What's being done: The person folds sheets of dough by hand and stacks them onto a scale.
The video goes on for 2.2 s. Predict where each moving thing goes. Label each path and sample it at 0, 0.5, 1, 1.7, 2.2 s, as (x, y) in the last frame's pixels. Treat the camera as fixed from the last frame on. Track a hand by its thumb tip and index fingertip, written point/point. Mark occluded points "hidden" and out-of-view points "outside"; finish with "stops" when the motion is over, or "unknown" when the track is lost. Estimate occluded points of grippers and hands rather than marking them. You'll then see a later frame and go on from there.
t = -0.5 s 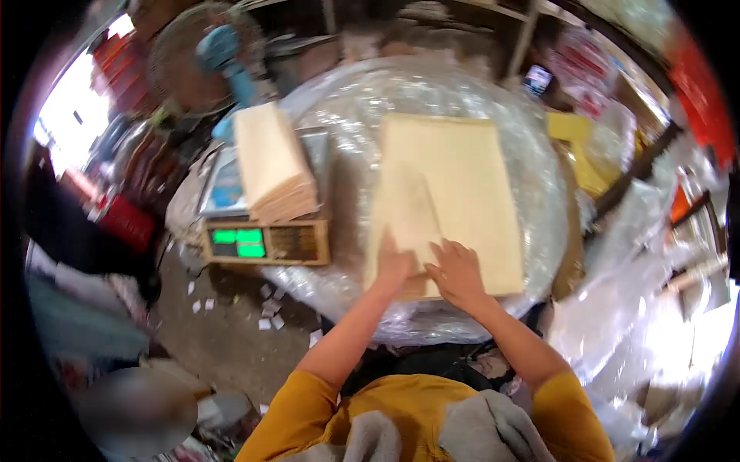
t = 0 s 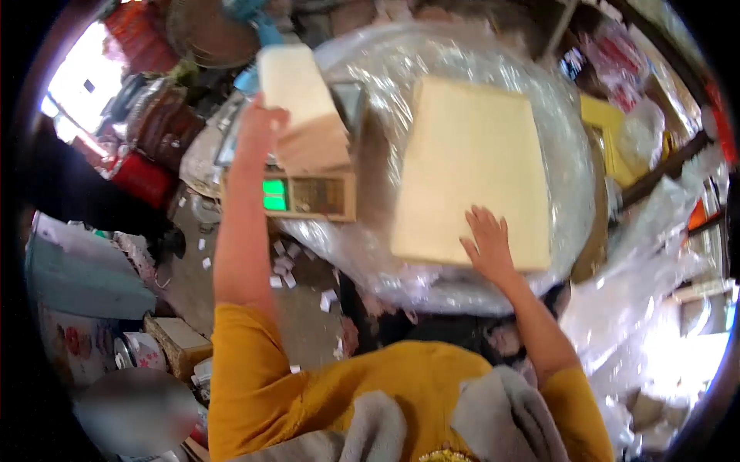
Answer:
thin pale yellow dough sheet: (474, 171) (474, 171) (477, 172) (478, 166) (484, 141)
left hand: (286, 113)/(279, 94) (381, 230)/(373, 207) (408, 240)/(389, 209) (426, 236)/(435, 220) (457, 219)/(448, 190)
right hand: (465, 241)/(470, 214) (432, 253)/(435, 251) (437, 240)/(443, 238) (459, 214)/(469, 200) (522, 149)/(519, 141)

